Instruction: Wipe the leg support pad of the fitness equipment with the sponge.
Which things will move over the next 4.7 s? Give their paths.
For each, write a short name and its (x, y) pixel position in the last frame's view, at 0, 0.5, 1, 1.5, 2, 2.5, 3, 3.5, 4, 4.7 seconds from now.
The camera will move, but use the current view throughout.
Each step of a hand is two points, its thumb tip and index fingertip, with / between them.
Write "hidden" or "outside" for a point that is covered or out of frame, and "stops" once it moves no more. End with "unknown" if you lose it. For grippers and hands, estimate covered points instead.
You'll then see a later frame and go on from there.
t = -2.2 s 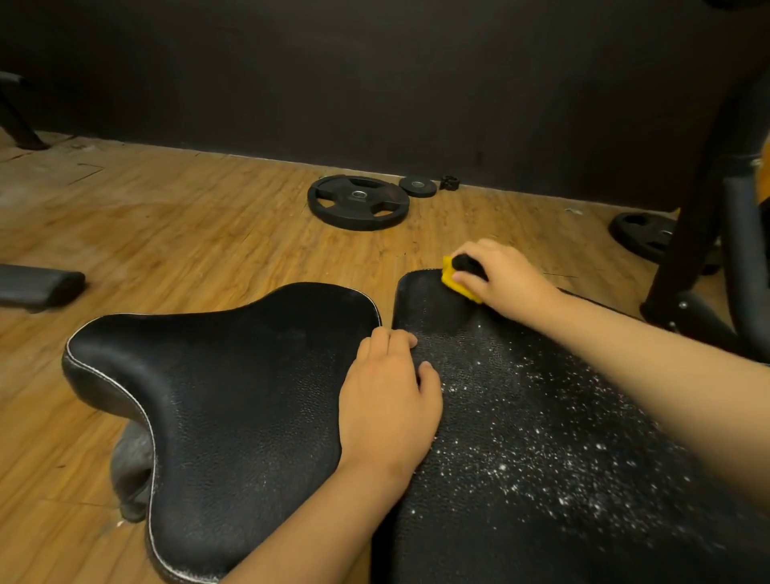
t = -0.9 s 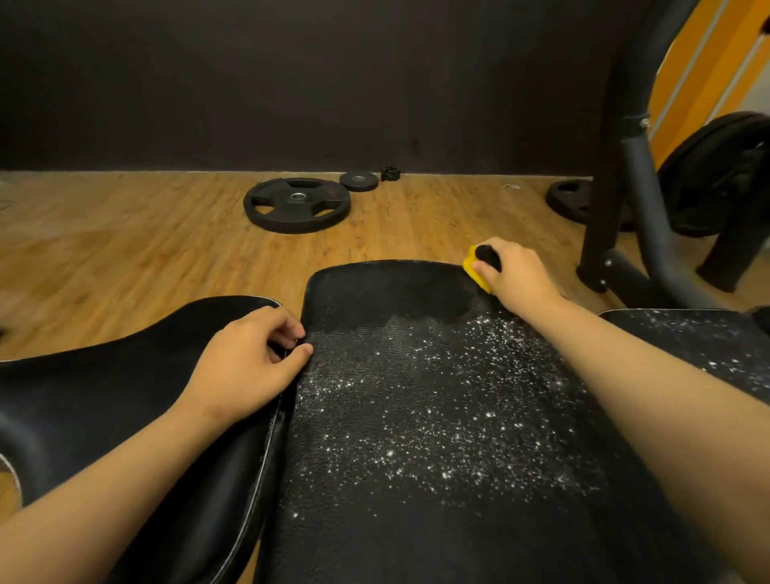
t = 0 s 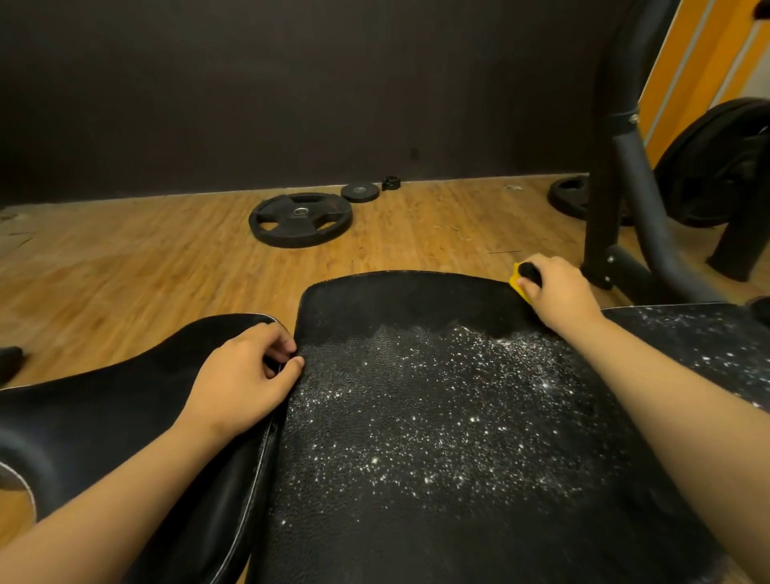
yellow and black sponge: (526, 281) (556, 286) (608, 365) (593, 374) (604, 362) (661, 498) (655, 480) (661, 522) (580, 498) (469, 557)
left hand: (300, 361)/(296, 356) (301, 359)/(295, 354) (301, 358)/(304, 342) (329, 487)/(314, 405) (331, 522)/(336, 431) (335, 510)/(333, 436) (339, 531)/(326, 434) outside/(264, 533) outside/(252, 552) outside/(253, 553)
right hand: (519, 279)/(523, 267) (549, 286)/(547, 274) (592, 369)/(579, 346) (586, 385)/(573, 359) (598, 372)/(586, 351) (650, 512)/(629, 480) (647, 493)/(634, 457) (648, 523)/(651, 495) (568, 497)/(578, 473) (450, 572)/(455, 533)

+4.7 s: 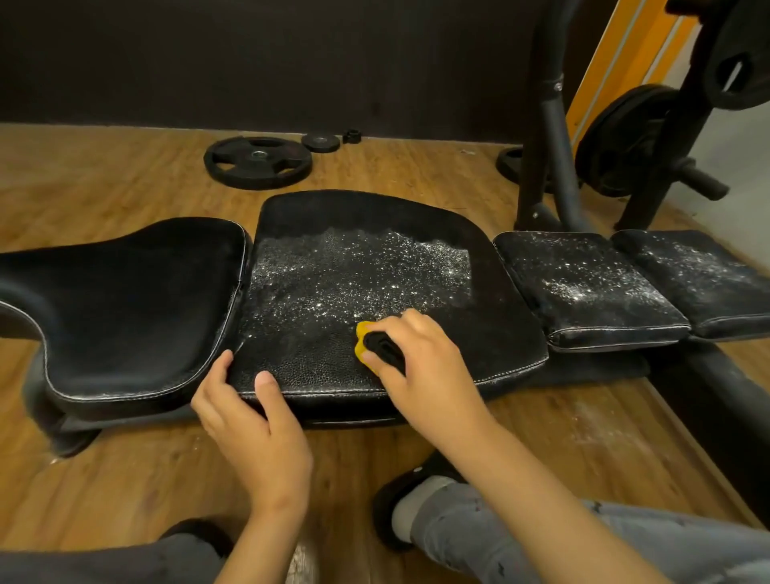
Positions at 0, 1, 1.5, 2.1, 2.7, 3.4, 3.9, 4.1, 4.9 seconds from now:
yellow and black sponge: (377, 346) (445, 294) (412, 297) (221, 338) (270, 332) (244, 264) (277, 237) (267, 212) (238, 255)
left hand: (258, 378)/(227, 352) (257, 377)/(225, 350) (256, 379)/(227, 353) (254, 379)/(217, 359) (239, 374)/(221, 350) stops
right hand: (363, 351)/(369, 334) (434, 295)/(438, 280) (397, 298)/(409, 287) (210, 352)/(209, 335) (260, 347)/(257, 335) (233, 270)/(234, 257) (262, 242)/(261, 230) (254, 215)/(259, 203) (226, 263)/(212, 257)

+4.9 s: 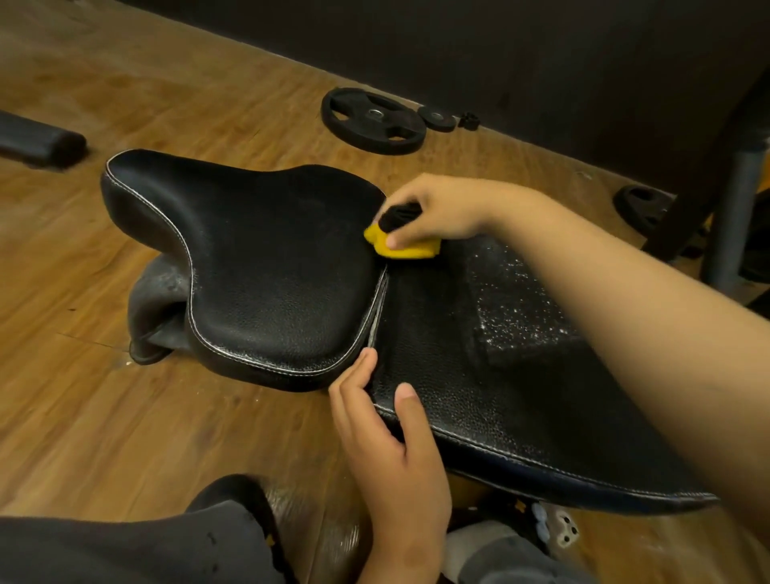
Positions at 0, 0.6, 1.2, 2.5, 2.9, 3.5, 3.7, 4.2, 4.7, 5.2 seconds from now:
yellow and black sponge: (401, 235) (455, 255) (542, 264) (585, 318) (456, 345) (695, 369) (683, 413) (454, 380) (422, 383) (638, 458)
left hand: (405, 389)/(384, 351) (404, 392)/(381, 352) (400, 391)/(379, 354) (395, 392)/(374, 352) (398, 392)/(374, 353) (393, 393)/(371, 355) (385, 395)/(370, 355) (352, 414)/(365, 369) (325, 409)/(362, 393) (555, 437)/(604, 366)
right hand: (387, 240)/(370, 227) (446, 262)/(442, 239) (533, 263)/(538, 244) (578, 317)/(580, 301) (451, 349)/(450, 320) (682, 370)/(689, 361) (665, 413)/(673, 400) (442, 383)/(457, 367) (412, 378)/(422, 350) (661, 427)/(604, 409)

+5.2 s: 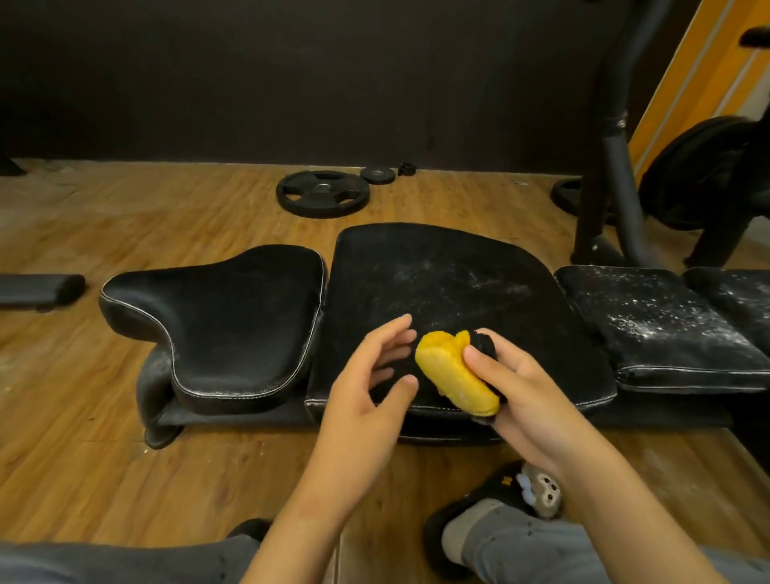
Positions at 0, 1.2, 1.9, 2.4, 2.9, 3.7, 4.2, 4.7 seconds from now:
yellow and black sponge: (458, 372) (481, 342) (458, 325) (480, 298) (481, 316) (438, 312) (399, 320) (410, 355)
left hand: (413, 377)/(420, 321) (462, 341)/(450, 318) (447, 315)/(453, 296) (355, 337)/(356, 315) (351, 337)/(355, 316) (344, 342)/(348, 321) (348, 365)/(328, 325) (342, 365)/(323, 329)
right hand: (458, 347)/(438, 350) (483, 318)/(463, 318) (454, 328)/(449, 309) (489, 320)/(480, 292) (491, 339)/(479, 312) (451, 329)/(434, 306) (411, 330)/(393, 313) (430, 369)/(403, 350)

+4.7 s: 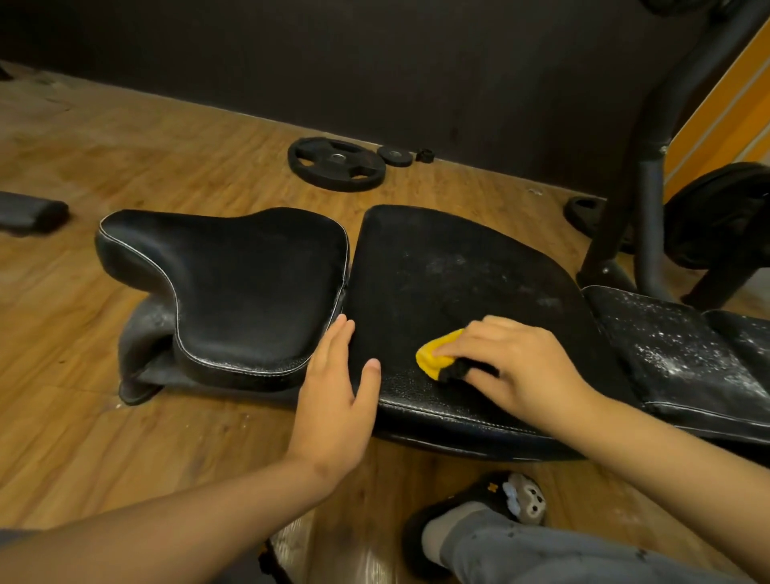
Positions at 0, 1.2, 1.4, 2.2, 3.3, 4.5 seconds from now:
yellow and black sponge: (444, 356) (352, 364) (464, 410) (511, 325) (442, 370) (599, 395)
left hand: (369, 356)/(351, 312) (286, 385)/(319, 368) (324, 374)/(335, 361) (398, 318)/(401, 304) (396, 319)/(401, 308) (418, 329)/(407, 309)
right hand: (463, 375)/(438, 351) (376, 379)/(346, 362) (493, 427)/(456, 412) (524, 345)/(509, 320) (463, 382)/(439, 367) (617, 424)/(596, 396)

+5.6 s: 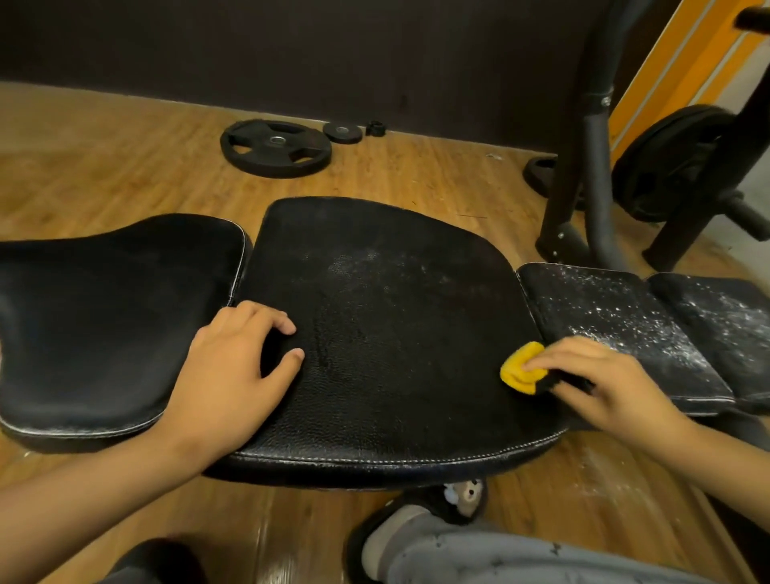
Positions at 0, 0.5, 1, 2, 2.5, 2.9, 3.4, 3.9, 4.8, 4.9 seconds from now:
yellow and black sponge: (528, 368) (446, 276) (420, 243) (380, 264) (343, 256) (345, 287) (292, 239) (293, 278) (315, 213) (316, 197)
left hand: (299, 352)/(295, 335) (301, 350)/(298, 335) (298, 351)/(296, 336) (291, 338)/(276, 301) (283, 331)/(262, 294) (281, 334)/(264, 300) (278, 328)/(262, 296) (273, 327)/(254, 277) (304, 228)/(303, 214) (302, 210)/(301, 195)
right hand: (536, 383)/(520, 367) (457, 292)/(442, 273) (425, 252)/(416, 234) (396, 282)/(378, 261) (361, 268)/(341, 249) (368, 307)/(343, 287) (307, 243)/(285, 226) (316, 302)/(287, 268) (382, 304)/(369, 280) (382, 304)/(367, 281)

